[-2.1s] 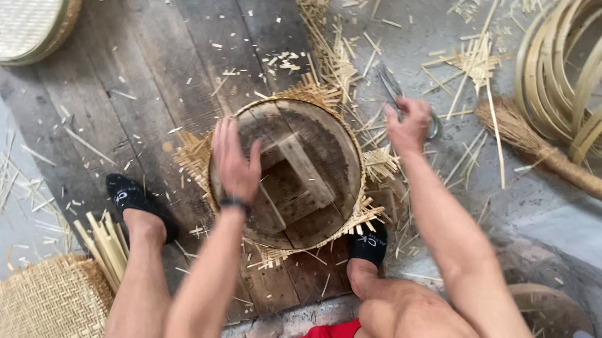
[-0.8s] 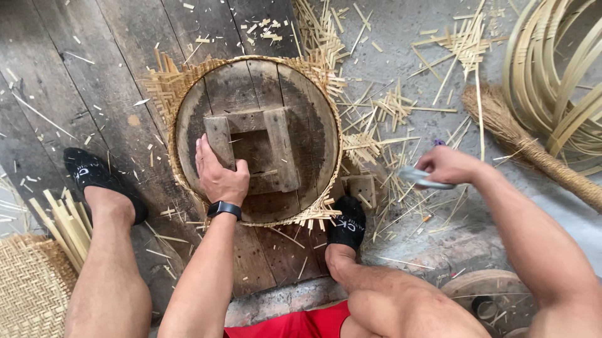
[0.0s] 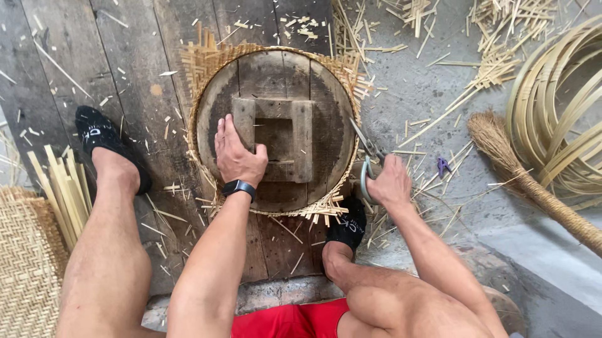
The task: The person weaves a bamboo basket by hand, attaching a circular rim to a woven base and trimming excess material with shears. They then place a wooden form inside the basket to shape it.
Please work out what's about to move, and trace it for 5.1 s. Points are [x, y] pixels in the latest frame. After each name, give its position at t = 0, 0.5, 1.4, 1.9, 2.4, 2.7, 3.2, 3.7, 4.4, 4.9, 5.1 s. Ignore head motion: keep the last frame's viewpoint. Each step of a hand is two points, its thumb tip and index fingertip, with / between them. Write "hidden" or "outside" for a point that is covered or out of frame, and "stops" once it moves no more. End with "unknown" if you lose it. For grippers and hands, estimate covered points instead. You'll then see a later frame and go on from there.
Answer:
metal shears: [371, 158] [371, 132] [364, 104] [363, 106] [359, 95] [384, 121] [370, 121] [371, 116] [373, 117] [372, 116] [370, 110]
left hand: [256, 144]/[225, 114] [262, 143]/[231, 113] [251, 139]/[225, 102] [271, 143]/[213, 142] [261, 146]/[207, 131] [257, 143]/[203, 125] [255, 141]/[209, 110] [259, 141]/[218, 106] [259, 141]/[224, 96] [263, 137]/[237, 91] [263, 138]/[237, 93]
right hand: [363, 167]/[385, 161] [380, 141]/[397, 139] [373, 109]/[381, 100] [373, 121]/[387, 117] [371, 106]/[381, 101] [382, 135]/[402, 124] [376, 131]/[388, 129] [378, 127]/[393, 126] [387, 126]/[391, 124] [384, 124]/[395, 127] [375, 114]/[392, 103]

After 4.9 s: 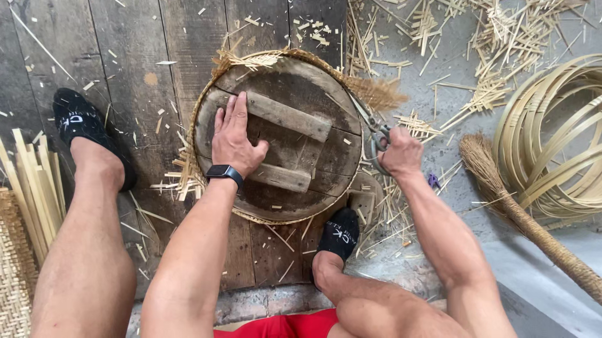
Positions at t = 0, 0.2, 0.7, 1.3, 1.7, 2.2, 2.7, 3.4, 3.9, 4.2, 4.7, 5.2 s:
round wooden form: [277, 137] [279, 138] [279, 138] [272, 141] [267, 139] [269, 139] [265, 143] [269, 144] [270, 143] [270, 143] [259, 147] [257, 147]
woven bamboo basket: [277, 137] [278, 138] [279, 138] [272, 141] [267, 139] [269, 139] [265, 143] [269, 144] [270, 143] [270, 143] [259, 147] [257, 147]
metal shears: [374, 130] [374, 124] [351, 88] [355, 98] [358, 114] [351, 98] [351, 108] [359, 130] [353, 99] [337, 85] [364, 127] [383, 111]
left hand: [262, 140]/[240, 91] [262, 141]/[241, 92] [258, 142]/[237, 92] [257, 147]/[194, 149] [253, 161]/[200, 134] [254, 159]/[202, 133] [250, 160]/[206, 118] [253, 158]/[216, 115] [253, 158]/[215, 114] [251, 159]/[213, 112] [250, 164]/[190, 170] [252, 170]/[195, 169]
right hand: [381, 137]/[391, 141] [374, 126]/[391, 117] [364, 101]/[377, 85] [363, 119]/[382, 104] [374, 127]/[381, 121] [368, 111]/[378, 106] [363, 121]/[370, 120] [360, 139]/[376, 127] [363, 110]/[375, 104] [347, 103]/[364, 95] [363, 141]/[380, 129] [365, 124]/[373, 122]

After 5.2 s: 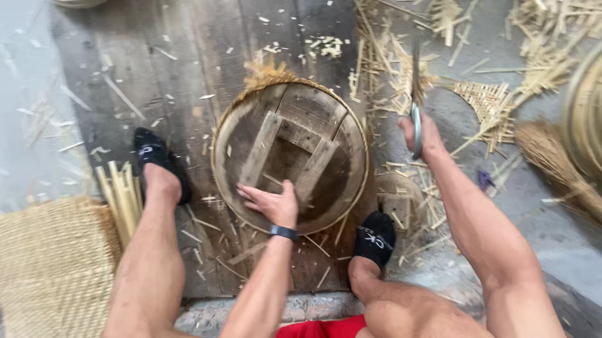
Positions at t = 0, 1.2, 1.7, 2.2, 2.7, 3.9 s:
metal shears: [416, 108] [379, 109] [389, 134] [379, 117] [385, 132] [386, 132]
left hand: [287, 179]/[238, 182] [289, 174]/[242, 164] [278, 175]/[238, 147] [278, 174]/[239, 146] [274, 175]/[243, 137] [294, 181]/[246, 184]
right hand: [397, 124]/[406, 121] [390, 123]/[409, 115] [398, 143]/[410, 137] [388, 125]/[403, 118] [389, 135]/[406, 132] [396, 140]/[407, 137]

